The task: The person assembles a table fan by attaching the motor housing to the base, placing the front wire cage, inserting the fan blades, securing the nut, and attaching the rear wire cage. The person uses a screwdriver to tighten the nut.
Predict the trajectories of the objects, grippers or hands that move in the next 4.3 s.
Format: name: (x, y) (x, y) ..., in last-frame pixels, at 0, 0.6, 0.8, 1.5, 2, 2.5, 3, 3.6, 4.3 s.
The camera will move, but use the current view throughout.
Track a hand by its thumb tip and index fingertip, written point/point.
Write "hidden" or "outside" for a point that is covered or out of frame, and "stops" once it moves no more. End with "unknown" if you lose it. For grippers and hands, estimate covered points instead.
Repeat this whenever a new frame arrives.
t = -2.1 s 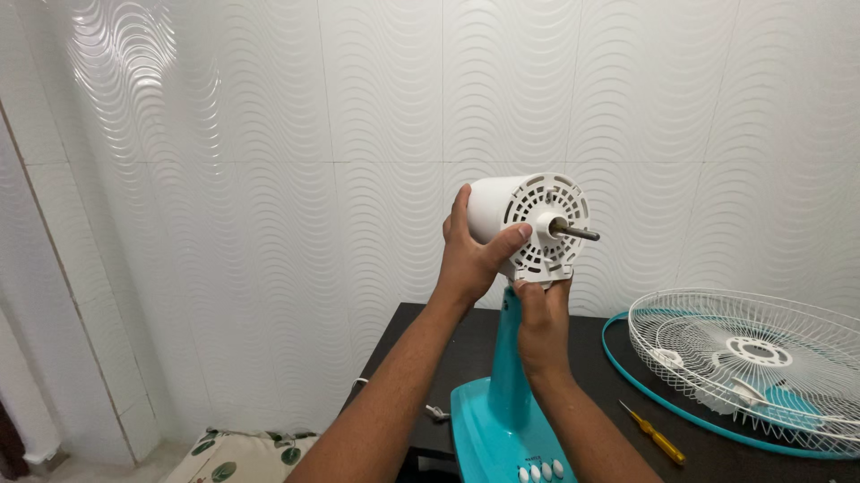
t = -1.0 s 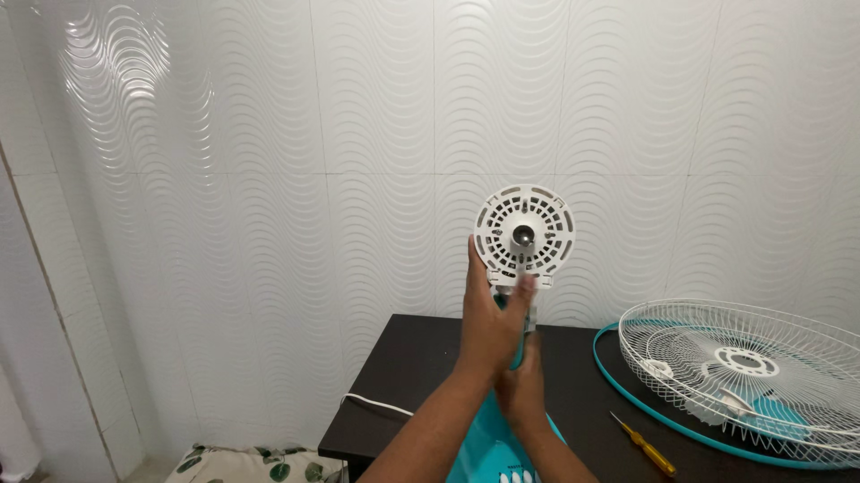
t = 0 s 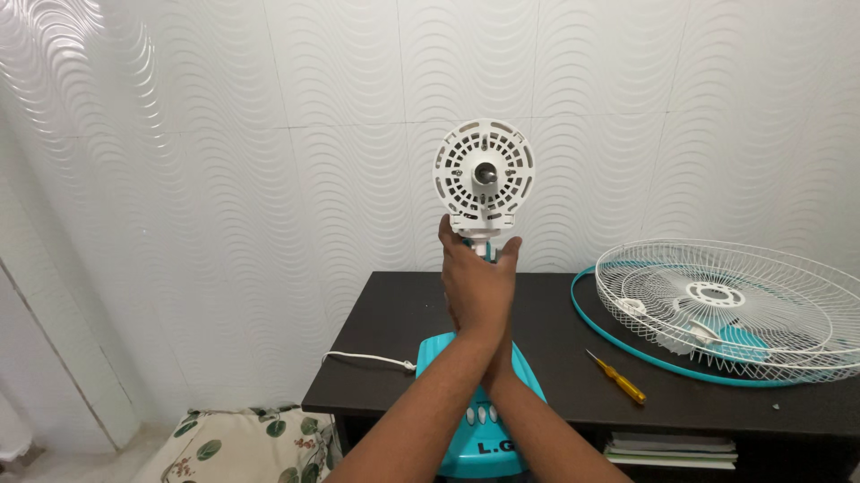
teal fan stand with white motor housing: (480, 275) (480, 281) (478, 278) (479, 277) (479, 280) (478, 282) (479, 279) (478, 279) (445, 286)
left hand: (518, 242)/(442, 218) (508, 245)/(451, 217) (507, 242)/(451, 215) (504, 246)/(444, 218) (501, 249)/(443, 220) (502, 252)/(444, 223) (502, 250)/(445, 224) (512, 275)/(456, 240) (468, 278)/(458, 237)
right hand: (464, 308)/(463, 295) (446, 328)/(468, 296) (446, 324)/(466, 295) (450, 327)/(461, 305) (446, 328)/(466, 300) (449, 330)/(463, 306) (448, 332)/(461, 306) (456, 330)/(465, 307) (514, 375)/(540, 356)

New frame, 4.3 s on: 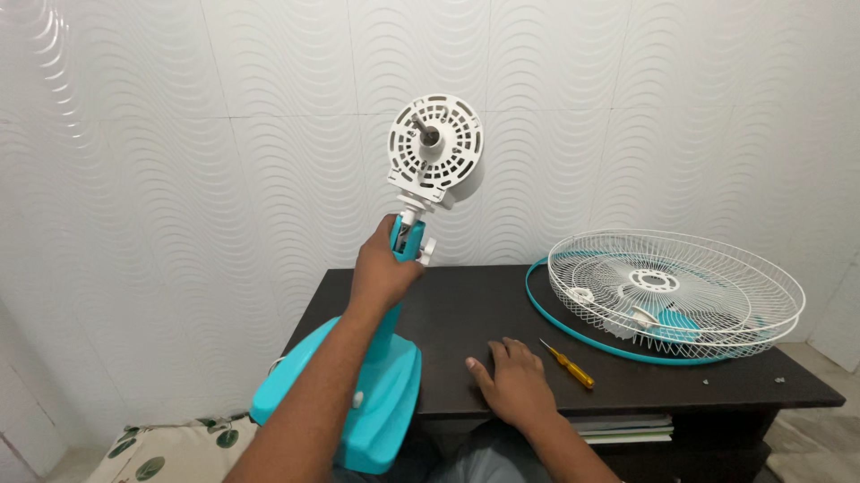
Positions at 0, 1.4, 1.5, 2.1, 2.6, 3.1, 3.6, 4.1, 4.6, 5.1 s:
teal fan stand with white motor housing: (396, 275) (344, 334) (348, 339) (364, 328) (348, 324) (354, 323) (357, 319) (354, 317) stops
white plastic ring nut: (579, 295) (579, 295) (579, 295) (579, 295) (579, 295) (579, 295) (579, 295) (579, 295) (577, 282) (607, 343)
white plastic blade cap: (642, 318) (642, 318) (642, 318) (642, 318) (642, 318) hidden hidden hidden hidden (630, 340)
left hand: (419, 266)/(408, 224) (354, 362)/(377, 344) (354, 363)/(379, 347) (371, 336)/(409, 304) (451, 358)/(448, 305) stops
right hand: (469, 360)/(493, 340) (463, 374)/(513, 307) (461, 374)/(516, 300) (475, 349)/(515, 309) (471, 345)/(510, 311) (602, 269)/(612, 269) (622, 309)/(640, 311) (593, 299)/(585, 290) (591, 290)/(584, 285) (622, 361)/(618, 346)

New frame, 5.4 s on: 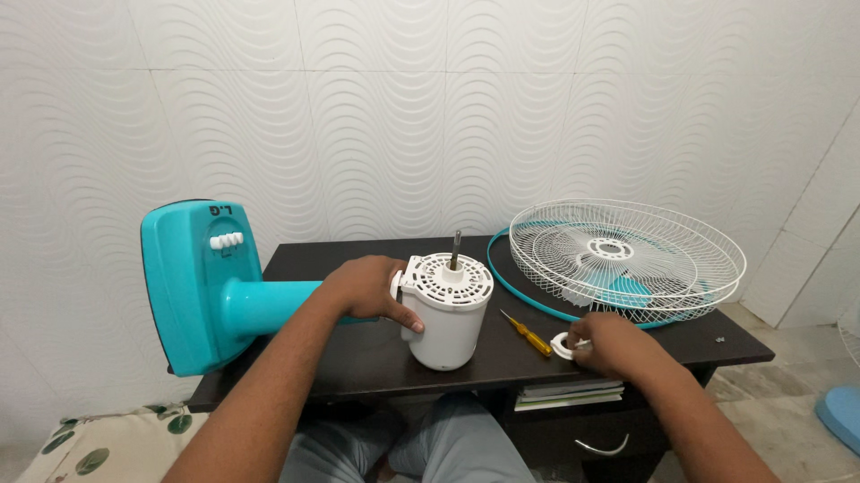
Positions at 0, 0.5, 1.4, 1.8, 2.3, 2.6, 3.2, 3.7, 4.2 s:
white wire fan cage with center ring: (610, 248) (610, 248) (610, 248) (605, 248) (605, 245) (603, 240) (509, 167) (458, 210) (467, 224)
white plastic blade cap: (596, 317) (608, 329) (597, 339) (597, 339) (597, 339) (597, 339) (597, 339) hidden hidden
right hand: (575, 359)/(575, 348) (604, 333)/(601, 310) (637, 315)/(638, 310) (611, 300)/(618, 297) (610, 291)/(620, 279) (615, 271)/(624, 262) (574, 254)/(591, 239) (548, 329)/(559, 293) (569, 346)/(572, 317)

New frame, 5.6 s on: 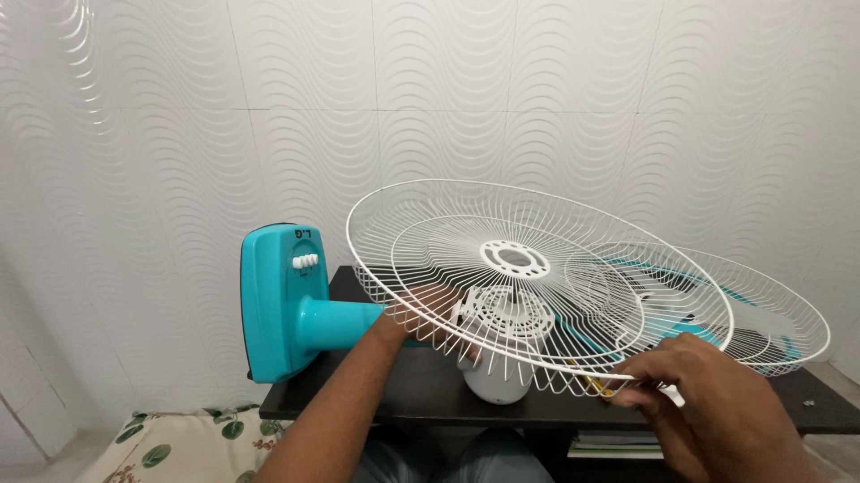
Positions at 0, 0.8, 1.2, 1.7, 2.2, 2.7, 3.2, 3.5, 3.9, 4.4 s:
white wire fan cage with center ring: (515, 259) (512, 297) (507, 295) (509, 301) stops
left hand: (477, 348)/(487, 279) (443, 320)/(448, 290) (417, 318)/(407, 303) (414, 313)/(389, 312) (402, 301)/(382, 309) (403, 301)/(383, 309) (407, 303)/(384, 310) (408, 300)/(382, 309) (405, 306)/(405, 301) (398, 298)/(391, 300)
right hand: (623, 402)/(626, 373) (615, 434)/(622, 407) (587, 432)/(593, 412) (621, 433)/(616, 403) (686, 424)/(633, 404) (639, 340)/(615, 333) (524, 333)/(510, 274) (521, 333)/(508, 282) (525, 340)/(502, 289) (522, 338)/(509, 295)

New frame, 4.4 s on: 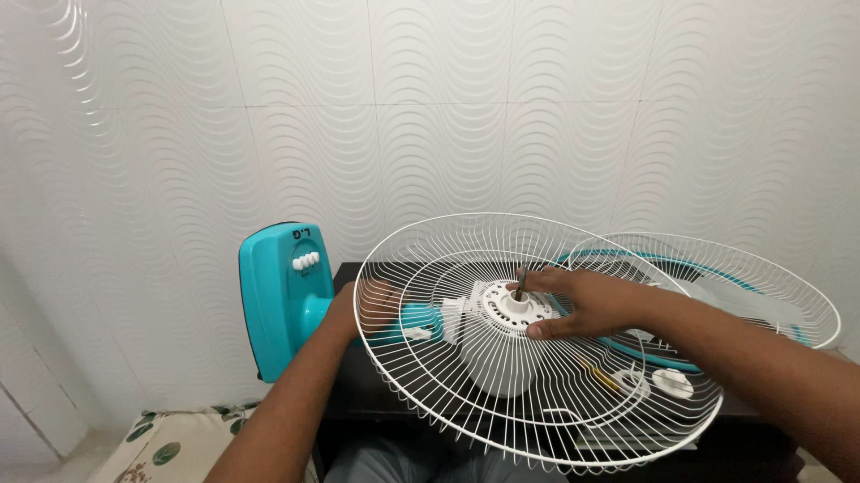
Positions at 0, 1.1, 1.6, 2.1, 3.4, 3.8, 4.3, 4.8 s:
teal fan stand with white motor housing: (380, 323) (365, 314) (360, 311) stops
white wire fan cage with center ring: (516, 305) (486, 296) (477, 290) stops
left hand: (402, 298)/(396, 300) (346, 245)/(371, 278) (338, 245)/(360, 253) (340, 245)/(368, 257) (342, 246)/(364, 269) stops
right hand: (529, 335)/(514, 292) (496, 320)/(484, 275) (491, 315)/(481, 276) (489, 318)/(476, 276) (680, 382)/(681, 362) (670, 386)/(684, 363) (628, 392)/(629, 362) (628, 396)/(632, 372)

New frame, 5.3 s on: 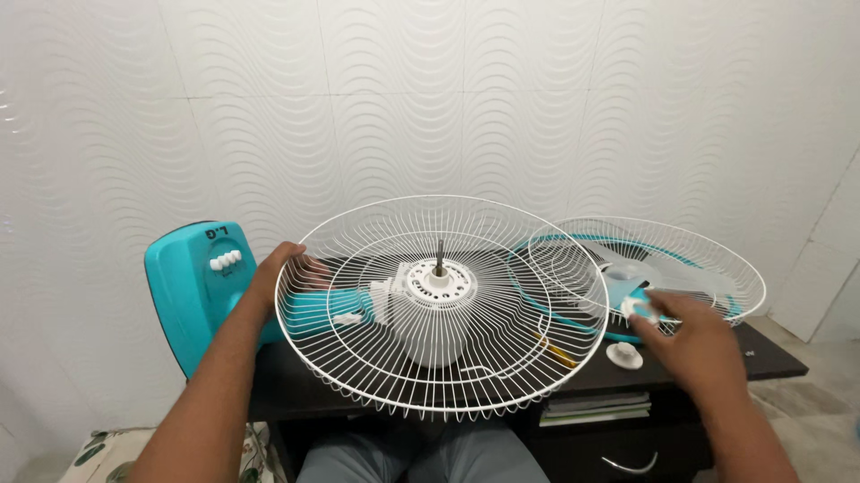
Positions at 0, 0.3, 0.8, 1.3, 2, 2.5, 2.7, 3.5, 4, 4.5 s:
white plastic ring nut: (640, 310) (531, 210) (436, 250) (433, 272) (434, 271) (436, 273) stops
right hand: (629, 315)/(648, 288) (539, 232)/(549, 200) (443, 259)/(421, 221) (446, 281)/(416, 236) (447, 283)/(423, 240) (439, 284)/(432, 259) (432, 288)/(439, 265) (444, 280)/(435, 248) (445, 283)/(437, 255) (442, 282)/(440, 266)

